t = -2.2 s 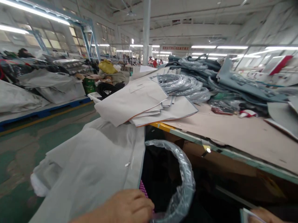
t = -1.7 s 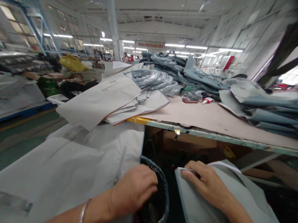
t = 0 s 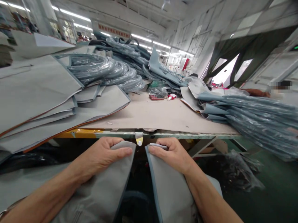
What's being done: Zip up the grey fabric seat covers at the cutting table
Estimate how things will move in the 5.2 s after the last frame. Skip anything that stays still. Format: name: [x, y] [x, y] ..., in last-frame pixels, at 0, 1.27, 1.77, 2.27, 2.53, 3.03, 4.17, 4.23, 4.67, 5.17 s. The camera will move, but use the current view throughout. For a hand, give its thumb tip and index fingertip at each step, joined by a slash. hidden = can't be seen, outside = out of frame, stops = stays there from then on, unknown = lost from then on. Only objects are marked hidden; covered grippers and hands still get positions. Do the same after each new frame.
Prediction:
grey fabric panel with zip pocket: [98, 192] [70, 196] [72, 199] [67, 203] [68, 203] hidden [113, 173] [115, 173] [102, 190] [96, 204]
grey fabric panel with patch pocket: [177, 192] [166, 178] [165, 183] [164, 180] [162, 180] [163, 181] [170, 175] [169, 174] [178, 186] [191, 198]
left hand: [136, 148]/[130, 154] [98, 141]/[98, 144] [102, 146]/[101, 150] [100, 150]/[101, 155] [92, 148]/[91, 151] unknown
right hand: [150, 148]/[161, 156] [148, 151]/[157, 162] [146, 153]/[157, 162] [146, 154]/[156, 164] [144, 155]/[155, 164] [145, 154]/[157, 163] [147, 150]/[160, 157] [147, 150]/[159, 158] [134, 179]/[129, 185] [136, 181]/[132, 189]

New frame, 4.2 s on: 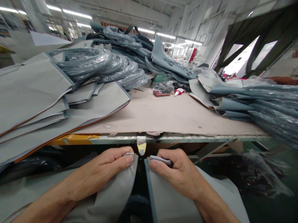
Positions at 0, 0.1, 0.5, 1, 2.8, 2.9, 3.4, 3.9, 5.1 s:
grey fabric panel with zip pocket: [107, 198] [109, 197] outside outside outside outside outside outside [100, 208]
grey fabric panel with patch pocket: [184, 201] [182, 200] [196, 219] outside outside outside outside outside [175, 203]
left hand: [137, 155]/[131, 168] [137, 157]/[132, 167] [134, 156]/[138, 163] [140, 160]/[145, 163] [98, 222]/[110, 162] [129, 209]/[134, 155] [152, 215]/[139, 191] [138, 161]/[131, 166] [140, 157]/[132, 166]
right hand: [151, 162]/[168, 172] [151, 163]/[167, 172] [135, 202]/[129, 210] [137, 210]/[132, 219] [144, 212]/[147, 222] [143, 220]/outside outside [154, 188]/[171, 192] [147, 162]/[158, 166]

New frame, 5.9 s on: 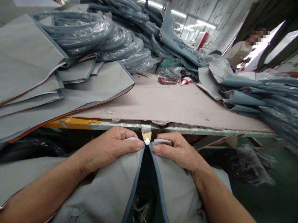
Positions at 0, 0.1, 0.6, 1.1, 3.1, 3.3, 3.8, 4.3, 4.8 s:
grey fabric panel with zip pocket: [105, 189] [105, 189] [105, 189] [105, 188] hidden [110, 181] [112, 177] [112, 176] [116, 170]
grey fabric panel with patch pocket: [179, 189] [179, 189] [181, 189] [179, 188] [185, 175] [173, 179] [174, 176] [173, 174] [173, 169]
right hand: [153, 150]/[165, 154] [153, 150]/[165, 154] [152, 148]/[164, 153] [152, 145]/[164, 150] [148, 143]/[156, 149] [151, 144]/[161, 151] [151, 144]/[161, 151] [150, 145]/[162, 151] [150, 142]/[160, 149]

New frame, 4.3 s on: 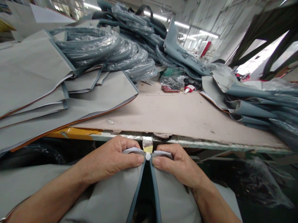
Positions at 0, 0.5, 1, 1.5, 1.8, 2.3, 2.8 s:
grey fabric panel with zip pocket: [109, 198] [114, 191] [113, 194] [95, 207] [83, 222] [90, 201] [103, 153]
grey fabric panel with patch pocket: [177, 199] [176, 193] [175, 194] [177, 205] [177, 216] [186, 189] [199, 150]
left hand: [148, 161]/[141, 165] [148, 160]/[139, 162] [150, 154]/[139, 160] [147, 151]/[140, 158] [147, 146]/[143, 152] [164, 94]/[158, 98] outside/[171, 8]
right hand: [152, 163]/[164, 169] [152, 159]/[163, 166] [152, 155]/[160, 164] [158, 153]/[161, 162] [158, 147]/[160, 156] [171, 97]/[174, 104] [185, 15]/[190, 22]

